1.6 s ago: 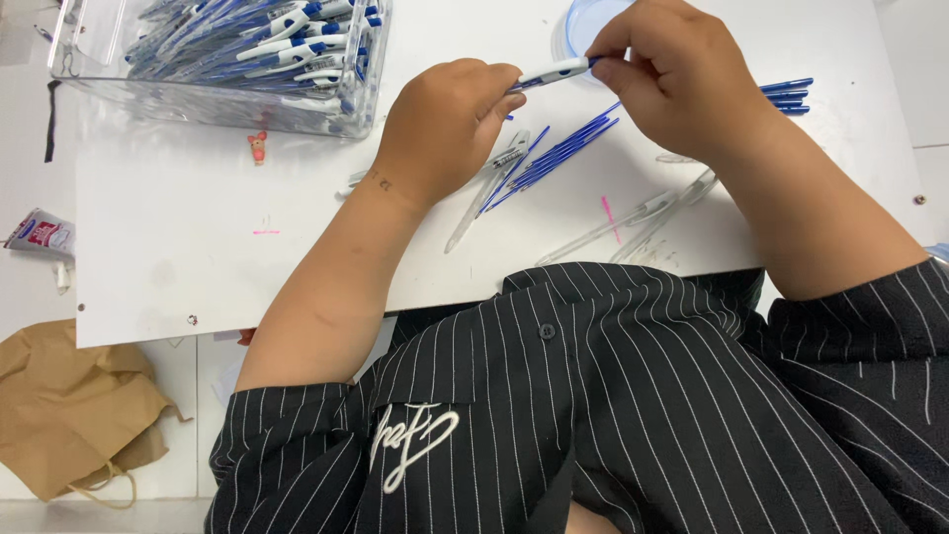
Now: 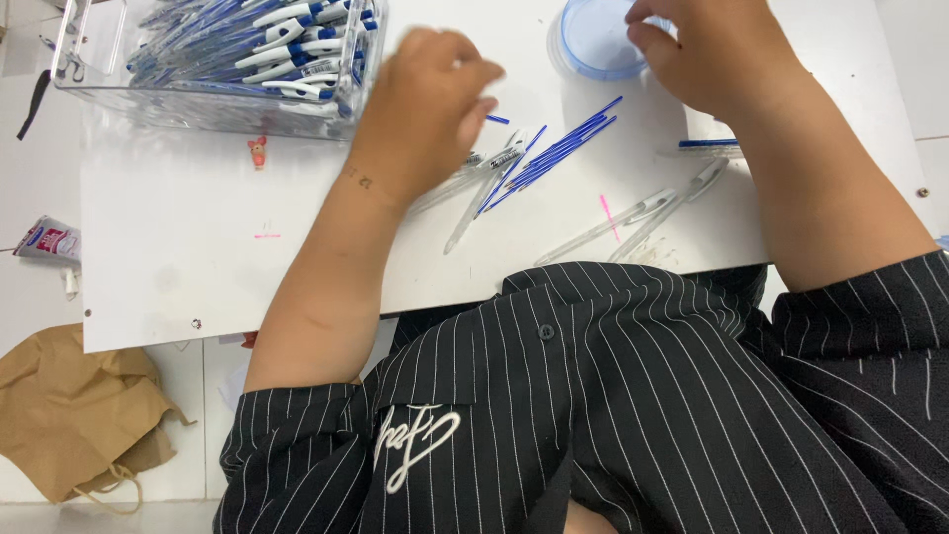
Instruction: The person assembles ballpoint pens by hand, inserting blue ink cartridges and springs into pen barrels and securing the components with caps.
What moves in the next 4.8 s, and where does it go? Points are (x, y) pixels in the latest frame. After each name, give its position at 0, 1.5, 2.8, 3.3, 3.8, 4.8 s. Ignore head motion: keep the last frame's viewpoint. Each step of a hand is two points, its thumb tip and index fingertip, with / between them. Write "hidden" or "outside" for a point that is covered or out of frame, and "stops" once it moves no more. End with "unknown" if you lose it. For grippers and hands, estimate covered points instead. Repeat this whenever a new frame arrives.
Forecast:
round light blue plastic dish: (609, 33) (610, 29) (629, 14) (635, 24) stops
left hand: (482, 100)/(492, 75) (499, 98)/(485, 95) (492, 99)/(485, 106) (486, 93)/(478, 106) (483, 88)/(474, 102) (500, 98)/(492, 102)
right hand: (636, 37)/(633, 36) (609, 70)/(605, 41) (633, 60)/(639, 59) (645, 77)/(637, 79) (642, 77)/(636, 76) (624, 49)/(642, 10)

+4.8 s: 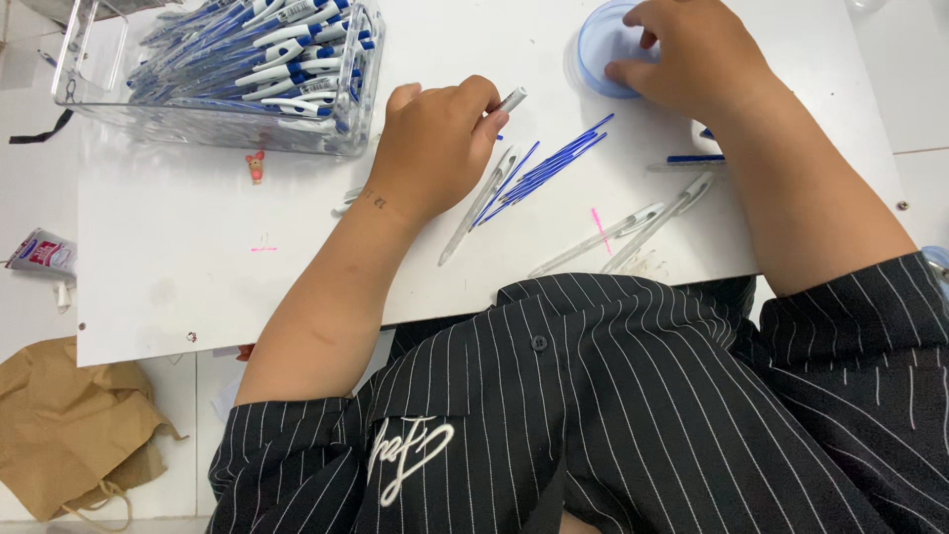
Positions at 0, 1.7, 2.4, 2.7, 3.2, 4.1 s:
clear pen barrel with white clip: (503, 107) (514, 113) (516, 120) (517, 120) (521, 113) (525, 121)
left hand: (495, 117)/(487, 120) (508, 124)/(497, 129) (511, 130)/(500, 131) (511, 133)/(498, 131) (514, 126)/(507, 126) (528, 134)/(524, 119)
right hand: (614, 71)/(630, 34) (617, 65)/(607, 23) (658, 30)/(651, 25) (659, 43)/(645, 36) unknown

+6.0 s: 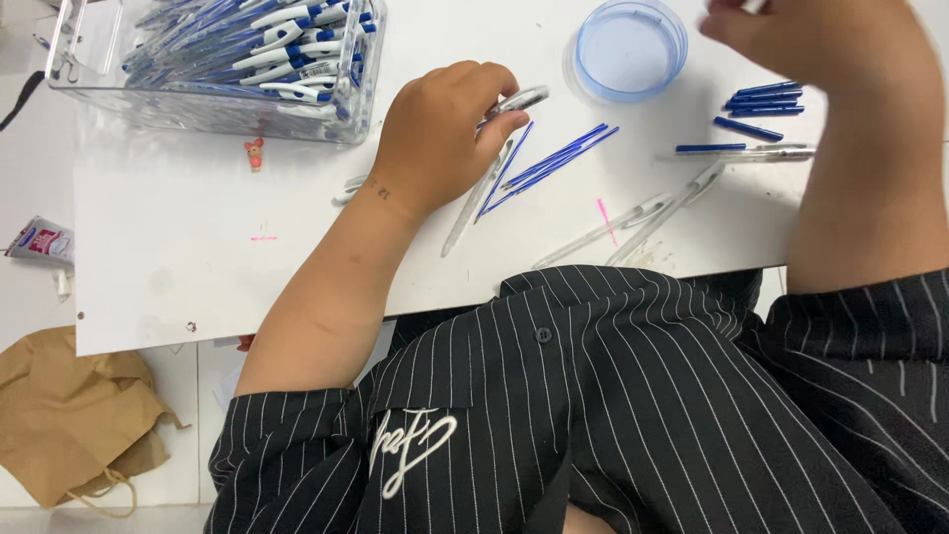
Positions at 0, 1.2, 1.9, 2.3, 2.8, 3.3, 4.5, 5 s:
clear pen barrel with white clip: (507, 104) (519, 108) (526, 111) (527, 118) (510, 99) (526, 83) hidden hidden
dark blue tubular pen cap: hidden (619, 45) (570, 101) (571, 90) (572, 76) (590, 52) hidden hidden
left hand: (520, 118)/(506, 102) (527, 121)/(517, 108) (531, 126)/(520, 107) (535, 125)/(524, 116) (534, 111)/(522, 70) (520, 98)/(503, 115) (327, 8)/outside (271, 44)/outside
right hand: (712, 22)/(741, 34) (647, 40)/(635, 44) (580, 94)/(572, 92) (571, 98)/(549, 80) (588, 70)/(587, 59) (614, 49)/(604, 55) unknown

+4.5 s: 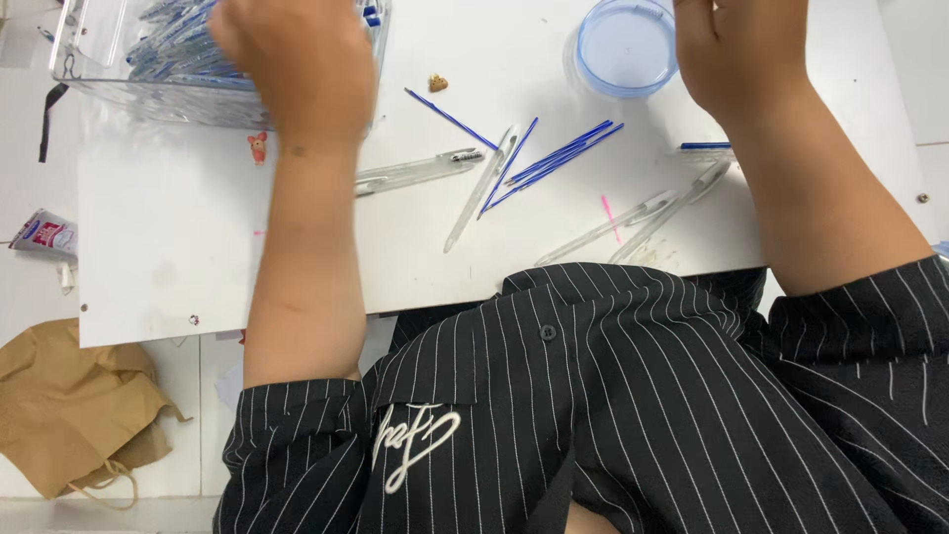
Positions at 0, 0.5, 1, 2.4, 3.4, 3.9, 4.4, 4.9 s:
clear pen barrel with white clip: (482, 187) (482, 187) (482, 187) (532, 109) (512, 81) (500, 69) (517, 92) (505, 90)
thin blue ink cartridge: (507, 168) (507, 168) (507, 168) (507, 168) (508, 168) (537, 119) (572, 60) (523, 78)
left hand: outside (273, 36)/outside (466, 112)/(490, 96) (523, 119)/(512, 114) (503, 86)/(507, 78) (484, 77)/(493, 69) (503, 97)/(510, 90) (513, 105)/(515, 87)

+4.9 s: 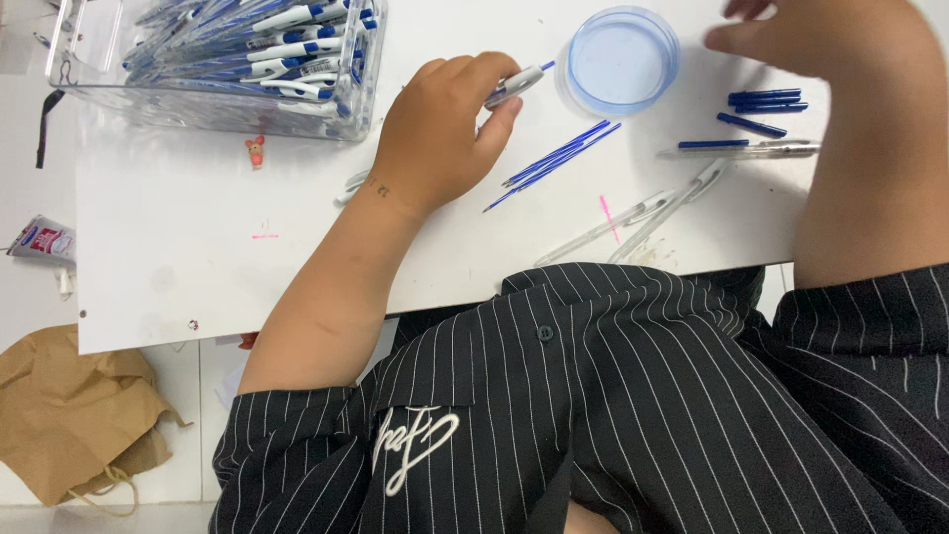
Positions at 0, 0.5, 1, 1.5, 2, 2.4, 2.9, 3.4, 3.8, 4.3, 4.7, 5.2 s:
clear pen barrel with white clip: (501, 93) (516, 98) (520, 90) (537, 98) (528, 112) (545, 125) (533, 97) (532, 99) (534, 107) (535, 109) (531, 97) (525, 99)
dark blue tubular pen cap: (765, 93) (737, 84) (695, 28) (608, 65) (611, 58) (617, 50) (625, 40) (616, 51) (619, 59) (607, 68) (609, 42) (596, 56)
dark blue tubular pen cap: (765, 101) (728, 91) (691, 89) hidden hidden hidden hidden hidden hidden hidden hidden hidden
left hand: (510, 108)/(512, 90) (510, 113)/(497, 110) (511, 105)/(518, 101) (531, 103)/(552, 111) (532, 127)/(556, 97) (546, 141)/(571, 126) (533, 116)/(555, 104) (532, 119)/(552, 105) (537, 126)/(556, 99) (536, 127)/(532, 93) (537, 118)/(528, 107) (522, 114)/(531, 107)
right hand: (708, 43)/(734, 35) (751, 90)/(746, 84) (708, 28)/(710, 55) (607, 55)/(604, 59) (588, 76)/(582, 63) (599, 95)/(555, 46) (607, 39)/(588, 36) (608, 55)/(600, 42) (595, 75)/(601, 21) (616, 60)/(602, 28) (592, 54)/(599, 46) (612, 48)/(595, 43)

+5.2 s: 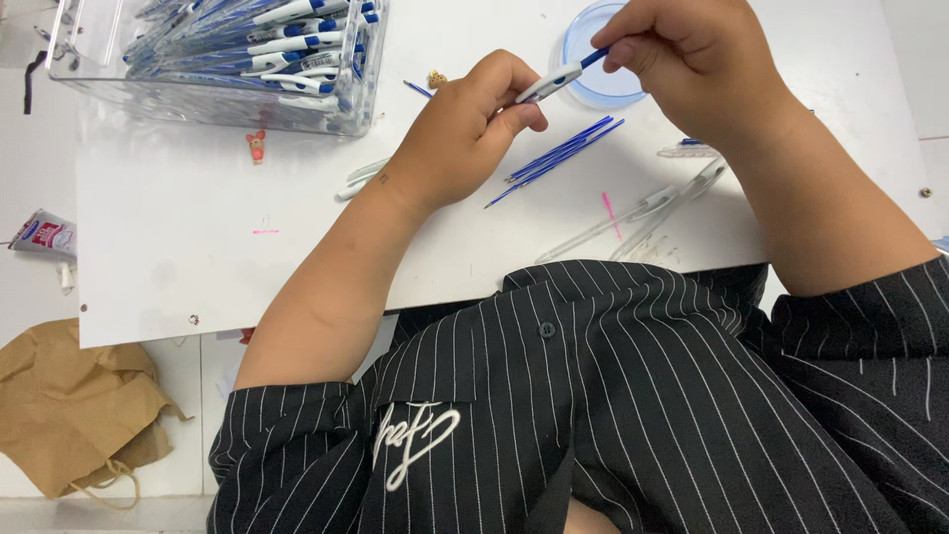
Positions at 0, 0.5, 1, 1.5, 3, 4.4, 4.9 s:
dark blue tubular pen cap: (601, 53) (584, 80) (592, 65) (595, 64) hidden hidden hidden
left hand: (525, 112)/(534, 105) (537, 116)/(538, 102) (535, 116)/(538, 100) (537, 123)/(543, 100) (531, 127)/(536, 107) (275, 16)/outside (401, 27)/outside
right hand: (616, 45)/(600, 41) (601, 70)/(595, 64) (612, 56)/(607, 63) (606, 44)/(611, 54) (605, 66)/(597, 71) unknown

